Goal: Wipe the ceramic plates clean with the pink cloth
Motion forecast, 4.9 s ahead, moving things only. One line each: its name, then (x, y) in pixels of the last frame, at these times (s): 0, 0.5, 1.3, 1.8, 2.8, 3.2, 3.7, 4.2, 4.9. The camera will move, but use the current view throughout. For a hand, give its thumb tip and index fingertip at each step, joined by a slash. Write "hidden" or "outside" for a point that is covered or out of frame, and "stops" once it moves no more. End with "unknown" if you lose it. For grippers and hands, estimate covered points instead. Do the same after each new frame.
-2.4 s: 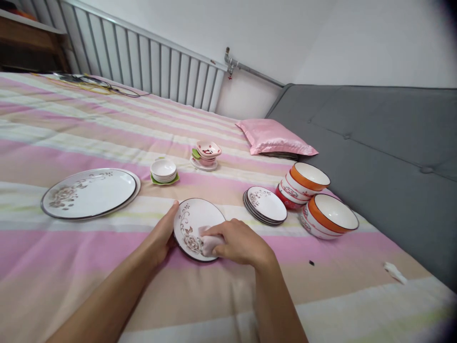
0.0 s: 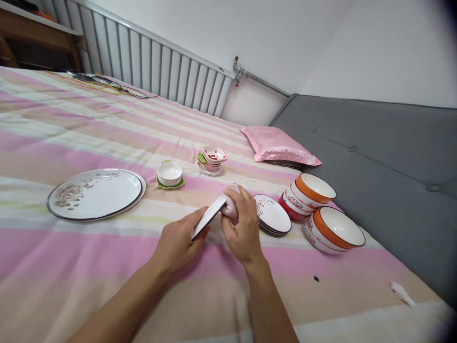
pink cloth: (231, 203) (221, 209) (202, 220) (223, 209) (228, 212) (240, 208) (245, 207) (227, 211) (240, 208)
left hand: (206, 227)/(212, 209) (204, 226)/(211, 207) (195, 230)/(199, 230) (194, 224)/(196, 230) (197, 216)/(191, 201) (192, 223)/(188, 234) (195, 215)/(196, 213) stops
right hand: (231, 215)/(225, 192) (220, 221)/(213, 196) (212, 229)/(189, 214) (229, 220)/(214, 199) (230, 218)/(220, 197) (238, 211)/(234, 194) (241, 210)/(239, 193) (231, 221)/(217, 199) (239, 212)/(234, 194)

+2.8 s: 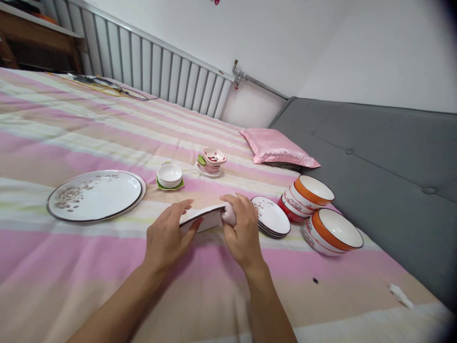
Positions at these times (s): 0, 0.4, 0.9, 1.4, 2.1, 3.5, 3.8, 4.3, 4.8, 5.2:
small floral ceramic plate: (204, 218) (210, 216) (212, 215) (207, 219) (212, 216) (212, 217) (207, 221) (214, 216) (210, 219) (206, 221)
pink cloth: (228, 213) (240, 209) (244, 209) (227, 213) (240, 210) (242, 209) (225, 216) (243, 209) (240, 210) (232, 213)
left hand: (197, 218)/(191, 203) (192, 225)/(188, 236) (196, 217)/(196, 214) (198, 219)/(200, 214) (196, 216)/(198, 217) (196, 218)/(198, 216) (200, 222)/(199, 219) (196, 226)/(196, 232) (198, 219)/(200, 219) (198, 221)/(199, 216)
right hand: (230, 220)/(220, 199) (238, 213)/(234, 195) (241, 212)/(239, 195) (231, 223)/(217, 201) (239, 214)/(234, 195) (239, 211)/(235, 196) (227, 222)/(217, 201) (241, 213)/(236, 196) (237, 213)/(232, 197) (232, 218)/(225, 200)

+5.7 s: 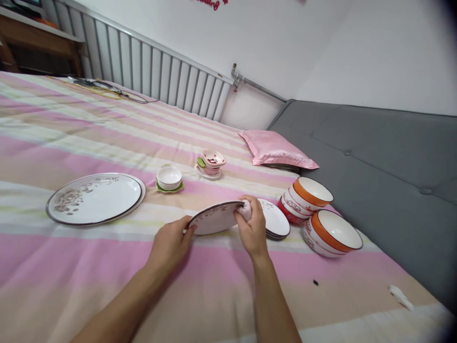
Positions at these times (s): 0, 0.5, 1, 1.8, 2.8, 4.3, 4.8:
small floral ceramic plate: (215, 217) (207, 223) (212, 221) (209, 226) (212, 221) (205, 228) (184, 234)
pink cloth: (245, 210) (233, 218) (242, 213) (238, 216) (245, 212) (247, 230) (206, 240)
left hand: (194, 225)/(194, 232) (198, 223)/(202, 218) (199, 226)/(197, 218) (197, 223)/(200, 222) (197, 221)/(198, 223) (193, 213)/(180, 202) (177, 197)/(195, 211)
right hand: (240, 211)/(240, 200) (233, 223)/(225, 205) (237, 217)/(233, 203) (234, 220)/(228, 205) (240, 215)/(237, 203) (242, 229)/(235, 206) (200, 255)/(202, 218)

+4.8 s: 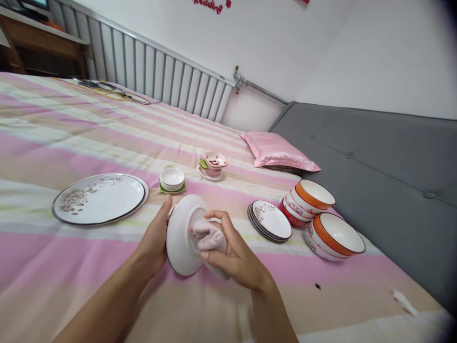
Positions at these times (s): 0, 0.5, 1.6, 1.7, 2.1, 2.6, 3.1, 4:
small floral ceramic plate: (189, 235) (198, 240) (202, 241) (201, 240) (200, 240) (194, 238) (190, 238) (202, 246)
pink cloth: (211, 242) (228, 219) (235, 221) (236, 223) (235, 210) (222, 213) (218, 250) (217, 221)
left hand: (182, 199)/(199, 212) (201, 244)/(198, 229) (203, 250)/(202, 238) (203, 249)/(201, 236) (202, 248)/(200, 236) (199, 235)/(195, 221) (191, 211)/(196, 213) (191, 208)/(222, 211)
right hand: (205, 257)/(207, 220) (225, 221)/(224, 205) (231, 214)/(234, 215) (232, 218)/(235, 220) (234, 213)/(233, 196) (224, 220)/(218, 202) (218, 247)/(215, 241) (227, 213)/(229, 209)

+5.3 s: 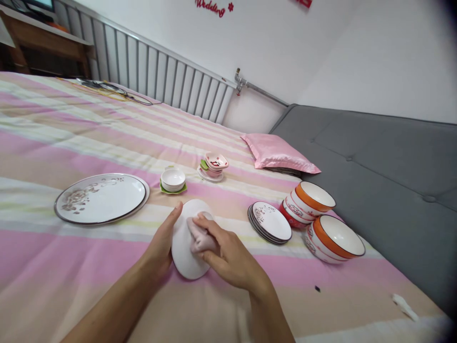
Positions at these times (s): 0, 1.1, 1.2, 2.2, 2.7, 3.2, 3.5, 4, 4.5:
small floral ceramic plate: (191, 240) (194, 244) (193, 244) (200, 241) (194, 240) (197, 235) (202, 246) (202, 240) (205, 239)
pink cloth: (201, 235) (202, 223) (194, 224) (229, 223) (217, 259) (201, 268) (216, 225) (261, 205) (264, 206)
left hand: (189, 207)/(204, 212) (187, 205)/(210, 207) (184, 204)/(210, 207) (190, 206)/(208, 213) (178, 203)/(201, 213) (184, 203)/(214, 215) (190, 209)/(221, 213) (210, 231)/(209, 213) (210, 261)/(234, 254)
right hand: (203, 253)/(194, 219) (215, 237)/(193, 220) (211, 243)/(185, 229) (230, 223)/(222, 215) (221, 242)/(222, 243) (206, 243)/(211, 241) (232, 214)/(231, 212) (277, 205)/(277, 206) (270, 206)/(278, 203)

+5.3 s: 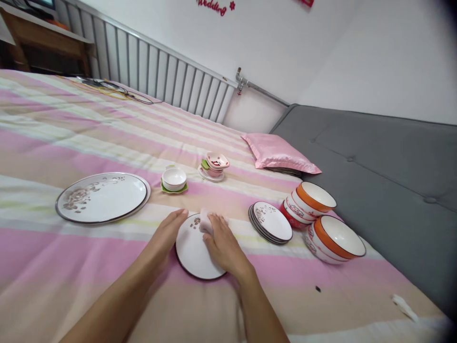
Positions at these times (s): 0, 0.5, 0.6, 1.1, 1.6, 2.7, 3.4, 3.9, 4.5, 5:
pink cloth: (206, 223) (190, 246) (191, 255) (223, 252) (205, 220) (218, 242) (187, 263) (197, 226) (219, 246) (194, 273)
right hand: (207, 236)/(208, 215) (187, 259)/(181, 249) (189, 276)/(184, 261) (228, 274)/(219, 261) (206, 236)/(197, 230) (219, 250)/(219, 240) (198, 269)/(176, 265) (206, 231)/(193, 222) (233, 255)/(220, 253) (213, 282)/(190, 290)

